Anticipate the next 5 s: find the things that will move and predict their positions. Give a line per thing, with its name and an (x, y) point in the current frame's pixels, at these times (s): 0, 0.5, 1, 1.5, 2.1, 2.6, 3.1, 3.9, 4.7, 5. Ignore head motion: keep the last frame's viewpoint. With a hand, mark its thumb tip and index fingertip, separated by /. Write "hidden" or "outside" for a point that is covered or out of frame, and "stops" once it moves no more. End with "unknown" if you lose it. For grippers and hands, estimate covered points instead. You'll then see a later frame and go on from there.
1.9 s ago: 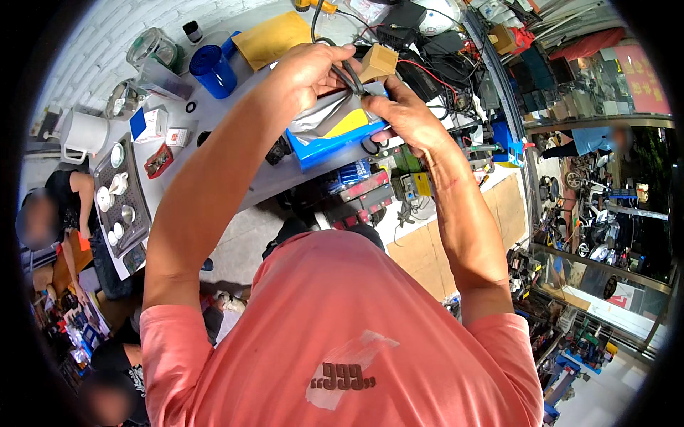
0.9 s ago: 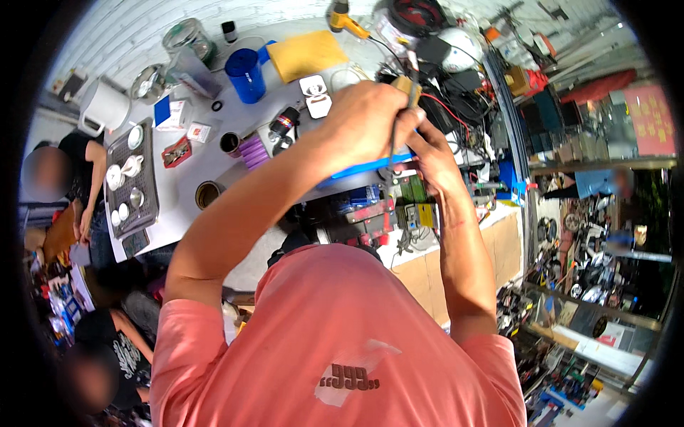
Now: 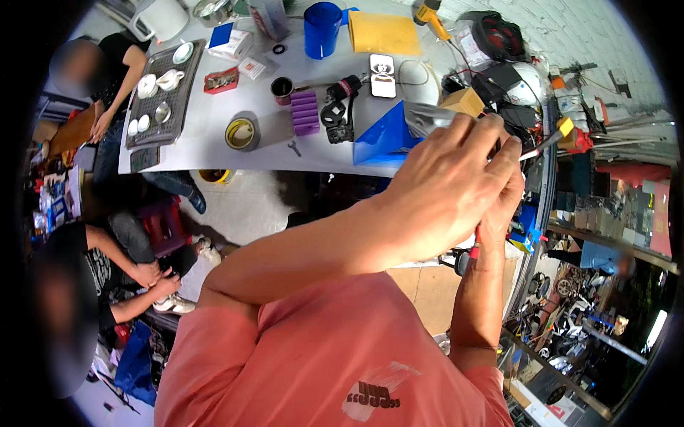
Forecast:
black battery cables with red and yellow plugs: (511, 162) (489, 141) stops
left hand: (472, 186)/(508, 149) (345, 110)/(341, 97) (382, 124)/(392, 98) (390, 123)/(391, 95) (389, 121)/(394, 96) (390, 127)/(394, 101) (390, 126)/(393, 99) (392, 128)/(394, 101) (396, 106)/(407, 92) (399, 127)/(409, 109)
right hand: (469, 157)/(486, 130) (465, 222)/(483, 210) (393, 257)/(417, 257) (387, 259)/(396, 263) (377, 265)/(393, 265) (377, 252)/(379, 259) (375, 248)/(376, 257) (370, 250)/(379, 252) (430, 222)/(455, 216) (451, 194)/(483, 180)

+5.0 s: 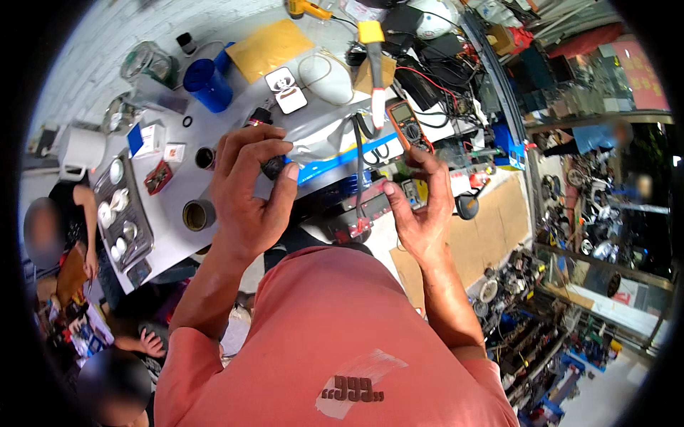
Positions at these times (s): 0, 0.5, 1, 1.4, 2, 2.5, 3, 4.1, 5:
left hand: (287, 165)/(284, 145) (309, 169)/(289, 142) (322, 161)/(313, 147) (318, 161)/(311, 148) (316, 163)/(306, 141) (308, 171)/(297, 159) (310, 152)/(304, 136) (289, 156)/(285, 149) (317, 193)/(297, 128)
right hand: (385, 184)/(410, 153) (349, 173)/(352, 121) (342, 161)/(349, 79) (345, 157)/(334, 133) (336, 142)/(333, 135) (335, 139)/(334, 133) (334, 135)/(336, 127) (340, 144)/(344, 137) (349, 147)/(351, 142)

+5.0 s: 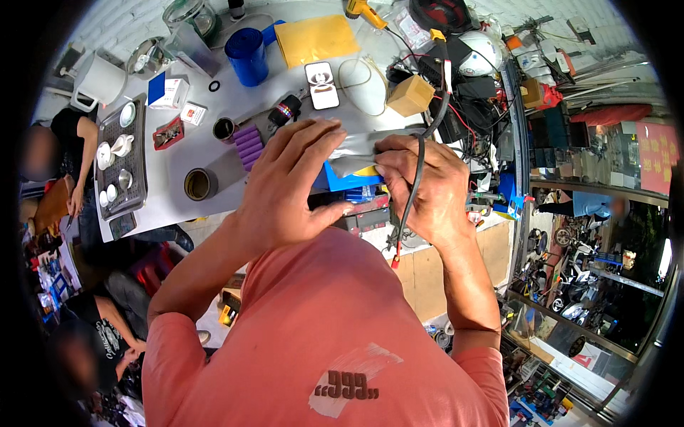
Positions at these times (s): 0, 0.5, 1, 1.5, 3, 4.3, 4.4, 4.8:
left hand: (339, 201)/(344, 135) (339, 197)/(352, 140) (343, 199)/(352, 138) (341, 196)/(354, 139) (345, 199)/(349, 167) (346, 198)/(353, 177) (345, 197)/(354, 179) (346, 179)/(353, 148)
right hand: (385, 167)/(388, 163) (383, 172)/(385, 159) (365, 174)/(359, 153) (357, 184)/(348, 165) (352, 184)/(359, 170) (365, 195)/(371, 144) (367, 204)/(371, 160) (390, 191)/(411, 173)

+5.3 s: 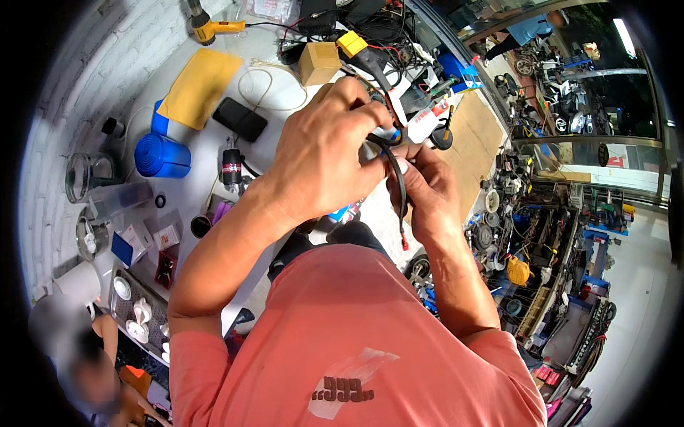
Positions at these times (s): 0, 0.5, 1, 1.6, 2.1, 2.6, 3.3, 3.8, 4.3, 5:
black battery cables with red and yellow plugs: (385, 130) (374, 69) (407, 85) (405, 84) (409, 92) (418, 97) (411, 138) stops
left hand: (382, 151)/(377, 121) (397, 100)/(378, 110) (414, 118)/(396, 120) (409, 112)/(388, 113) (413, 113)/(390, 110) (410, 118)/(391, 113) (360, 192)/(353, 129) (357, 222)/(348, 140) (350, 210)/(351, 156) (345, 214)/(347, 175)
right hand: (387, 162)/(385, 156) (384, 160)/(372, 169) (377, 141)/(375, 157) (386, 144)/(382, 162) (372, 145)/(375, 150) (376, 145)/(378, 157) (370, 146)/(368, 158) (368, 150)/(366, 164) (366, 143)/(366, 156) (364, 139)/(365, 153)

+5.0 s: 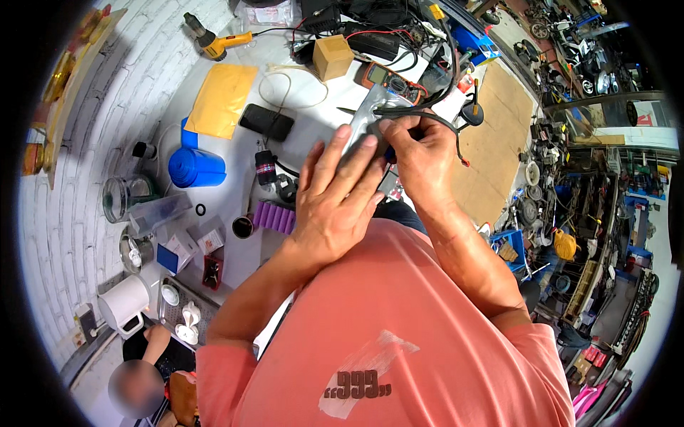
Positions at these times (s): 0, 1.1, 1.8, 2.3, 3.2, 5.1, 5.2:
left hand: (376, 196)/(373, 158) (366, 184)/(364, 114) (367, 184)/(369, 115) (374, 178)/(371, 129) (360, 183)/(360, 148) (362, 170)/(383, 133) (363, 170)/(383, 133)
right hand: (384, 121)/(387, 135) (384, 118)/(386, 130) (387, 123)/(387, 130) (389, 125)/(386, 130) (380, 126)/(383, 130) (402, 127)/(385, 89) (400, 128)/(379, 90)

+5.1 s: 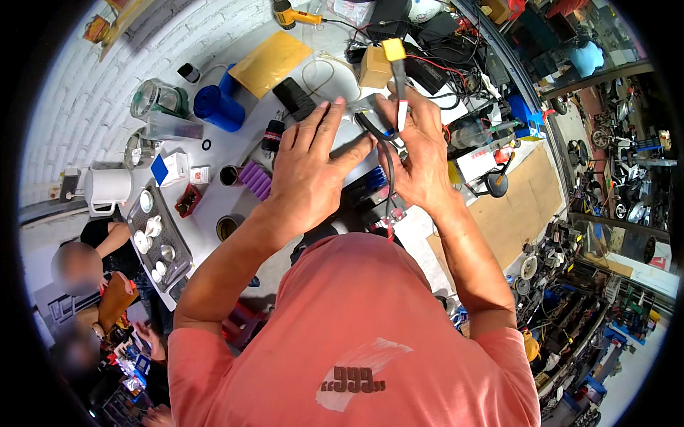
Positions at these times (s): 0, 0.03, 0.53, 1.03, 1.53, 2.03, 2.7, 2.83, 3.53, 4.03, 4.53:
roll of silver duct tape: (229, 227) (229, 227) (229, 227) (229, 227) (229, 227) (229, 227) (231, 227) (236, 227) (397, 246) (440, 226) (451, 237)
left hand: (335, 167)/(367, 142) (336, 168)/(367, 142) (347, 168)/(371, 143) (234, 151)/(237, 157) (278, 184)/(272, 177) (298, 220)/(289, 216) (249, 227)/(240, 227) (247, 234)/(242, 233) (354, 265)/(349, 239) (415, 238)/(415, 219) (423, 243)/(429, 228)
right hand: (388, 144)/(383, 101) (386, 145)/(377, 100) (403, 155)/(394, 133) (406, 200)/(408, 194) (391, 206)/(398, 203) (425, 206)/(427, 199) (412, 223)/(416, 214) (396, 227)/(399, 217) (403, 258)/(407, 243) (435, 243)/(437, 230) (439, 250)/(442, 225)

